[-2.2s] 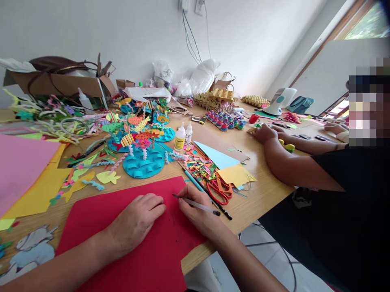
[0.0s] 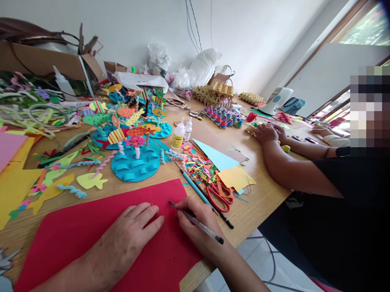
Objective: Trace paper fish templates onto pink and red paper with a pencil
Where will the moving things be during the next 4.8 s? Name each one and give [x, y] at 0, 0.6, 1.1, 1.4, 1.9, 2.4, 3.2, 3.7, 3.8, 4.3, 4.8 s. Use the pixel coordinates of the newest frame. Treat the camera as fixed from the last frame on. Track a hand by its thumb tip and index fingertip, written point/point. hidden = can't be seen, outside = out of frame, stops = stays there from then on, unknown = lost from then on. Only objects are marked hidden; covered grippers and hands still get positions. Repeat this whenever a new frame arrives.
clear pen with black ends: [196, 221] [201, 219] [202, 218] [213, 213] [206, 228] [205, 227] [207, 228] [211, 227] [211, 226] [207, 226] [205, 227]
right hand: [181, 213]/[175, 214] [187, 209]/[181, 209] [188, 208]/[183, 208] [193, 204]/[186, 202] [186, 221]/[182, 223] [184, 222]/[179, 224] [187, 221]/[183, 224] [191, 219]/[188, 222] [191, 219]/[189, 222] [187, 220]/[183, 222] [186, 221]/[182, 225]

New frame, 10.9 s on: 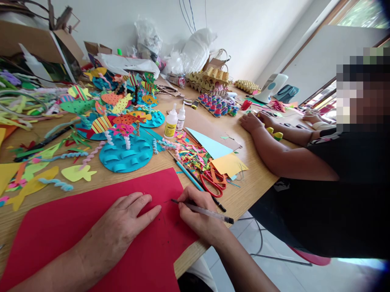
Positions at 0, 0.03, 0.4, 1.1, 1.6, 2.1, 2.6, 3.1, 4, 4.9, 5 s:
clear pen with black ends: [202, 211] [202, 211] [203, 211] [196, 199] [190, 202] stops
right hand: [184, 207]/[180, 209] [185, 207]/[181, 208] [185, 206]/[182, 208] [177, 197]/[174, 198] [174, 199]/[165, 198] [173, 199]/[164, 198] [173, 199]/[165, 198] [174, 199]/[165, 197] stops

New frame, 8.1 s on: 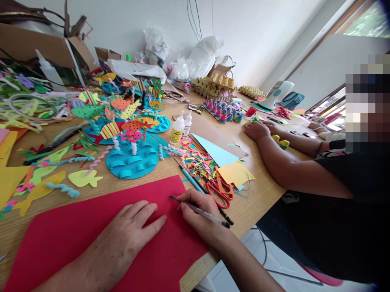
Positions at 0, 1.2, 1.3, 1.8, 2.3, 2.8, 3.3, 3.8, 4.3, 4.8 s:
clear pen with black ends: [200, 211] [206, 200] [204, 202] [200, 207] stops
right hand: [184, 206]/[176, 205] [187, 197]/[184, 197] [185, 200]/[182, 200] [184, 204]/[178, 204] stops

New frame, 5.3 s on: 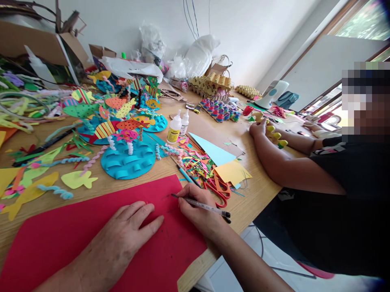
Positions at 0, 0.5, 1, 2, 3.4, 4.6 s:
clear pen with black ends: [200, 204] [198, 206] [198, 204] [200, 206] [195, 213] [193, 216]
right hand: [182, 202]/[178, 202] [183, 202]/[178, 203] [183, 202]/[178, 203] [184, 202]/[180, 203] [177, 208]/[175, 211] [175, 211]/[170, 213]

